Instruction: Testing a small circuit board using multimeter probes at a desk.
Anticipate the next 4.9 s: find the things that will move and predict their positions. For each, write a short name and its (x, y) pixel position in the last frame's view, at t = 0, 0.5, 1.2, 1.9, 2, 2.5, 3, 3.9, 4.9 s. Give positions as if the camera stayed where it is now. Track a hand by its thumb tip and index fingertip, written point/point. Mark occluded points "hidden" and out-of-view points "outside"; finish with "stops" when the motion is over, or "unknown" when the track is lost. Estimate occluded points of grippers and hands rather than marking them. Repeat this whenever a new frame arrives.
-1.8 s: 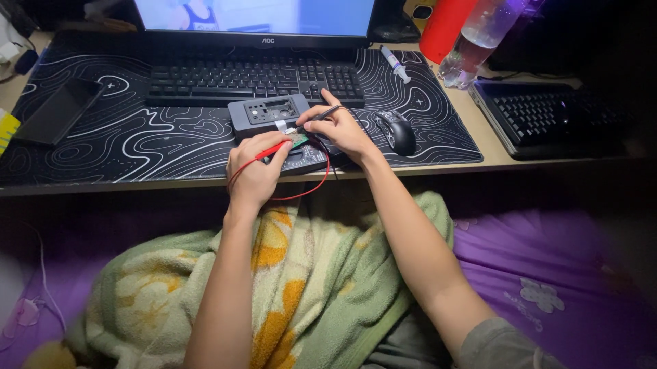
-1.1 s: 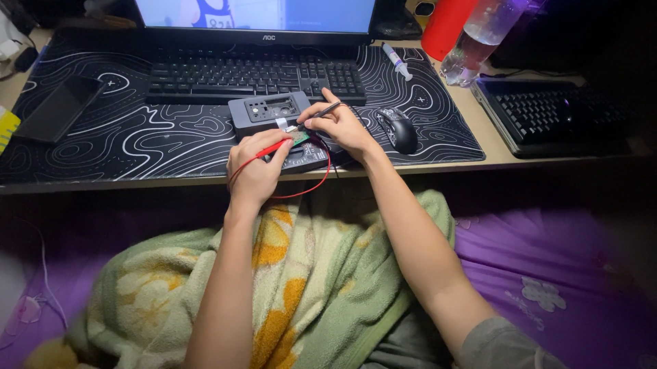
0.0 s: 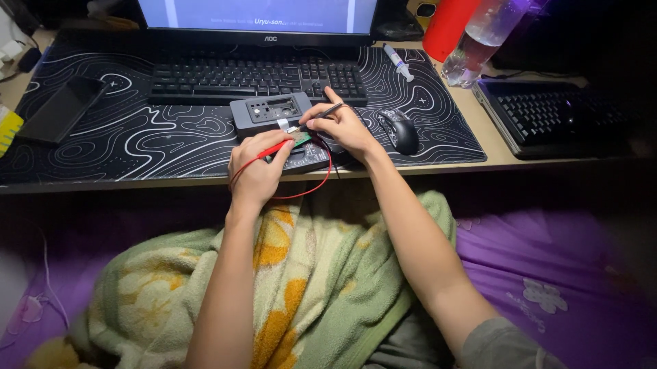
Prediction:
red multimeter probe: (274, 149) (274, 149) (274, 149) (274, 149) (274, 149) (273, 149) (275, 148) (267, 148) (275, 181)
black multimeter probe: (327, 112) (327, 113) (327, 112) (326, 112) (326, 112) (328, 113) (329, 115) (324, 117) (329, 141)
small green circuit board: (300, 136) (299, 136) (300, 136) (300, 137) (300, 137) (299, 136) (299, 137) (297, 137) (303, 159)
left hand: (289, 142)/(292, 138) (290, 142)/(293, 137) (289, 142)/(292, 138) (291, 143)/(293, 138) (290, 142)/(293, 138) (289, 142)/(291, 138) (290, 142)/(293, 137) (287, 141)/(289, 135) (290, 171)/(293, 161)
right hand: (306, 124)/(300, 116) (306, 125)/(300, 116) (307, 125)/(301, 115) (306, 125)/(300, 117) (306, 125)/(301, 116) (309, 127)/(303, 117) (308, 126)/(305, 119) (305, 127)/(302, 120) (309, 143)/(307, 147)

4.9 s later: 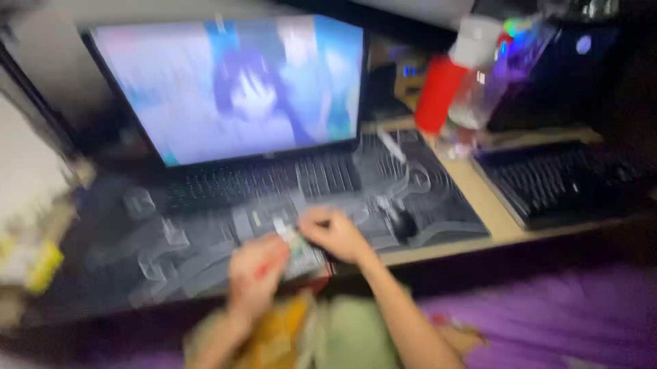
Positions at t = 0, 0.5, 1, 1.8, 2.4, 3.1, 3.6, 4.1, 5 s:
red multimeter probe: (267, 268) (277, 240) (277, 230) (278, 230) (274, 229) (266, 225) (266, 224) (265, 223) (272, 222)
black multimeter probe: (319, 223) (327, 207) (393, 281) (355, 235) (322, 196) (325, 198) (322, 199) (323, 195) (324, 185)
small green circuit board: (295, 243) (301, 225) (299, 211) (299, 212) (299, 214) (296, 218) (297, 218) (296, 217) (295, 210)
green and orange fleece blanket: (303, 335) (303, 335) (283, 349) (275, 365) outside stops
left hand: (282, 256)/(285, 246) (297, 234)/(297, 225) (291, 224)/(293, 218) (292, 225)/(294, 217) (293, 222)/(293, 214) (286, 221)/(288, 214) stops
right hand: (300, 228)/(299, 231) (310, 215)/(306, 214) (372, 283)/(394, 285) (376, 238)/(374, 264) (303, 203)/(303, 200) (305, 204)/(304, 201) (304, 203)/(305, 200) (306, 200)/(305, 199) (307, 194)/(306, 190)

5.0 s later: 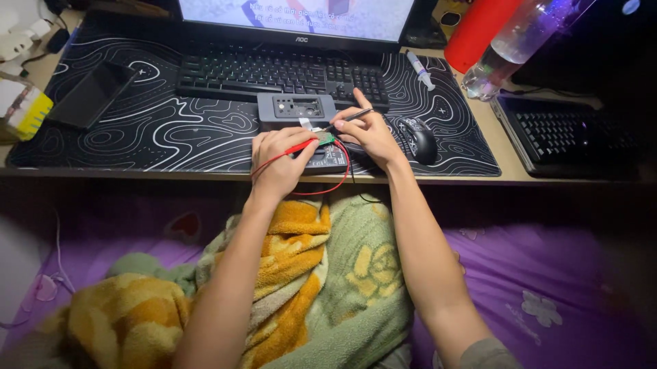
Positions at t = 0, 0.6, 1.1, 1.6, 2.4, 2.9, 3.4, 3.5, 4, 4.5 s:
red multimeter probe: (299, 147) (298, 144) (294, 147) (286, 148) (285, 147) (284, 147) (287, 148) stops
black multimeter probe: (354, 116) (351, 115) (352, 126) (339, 122) (349, 129) (352, 127) (355, 121) stops
left hand: (316, 143)/(318, 137) (317, 141)/(317, 134) (310, 141)/(313, 136) (307, 144)/(307, 139) (305, 143)/(307, 138) (304, 142)/(306, 137) (306, 143)/(306, 144) (308, 142)/(308, 142) stops
right hand: (335, 123)/(333, 119) (332, 121)/(332, 117) (330, 121)/(330, 122) (320, 116)/(317, 125) (321, 127)/(319, 132) (324, 125)/(320, 131) (332, 122)/(330, 127) stops

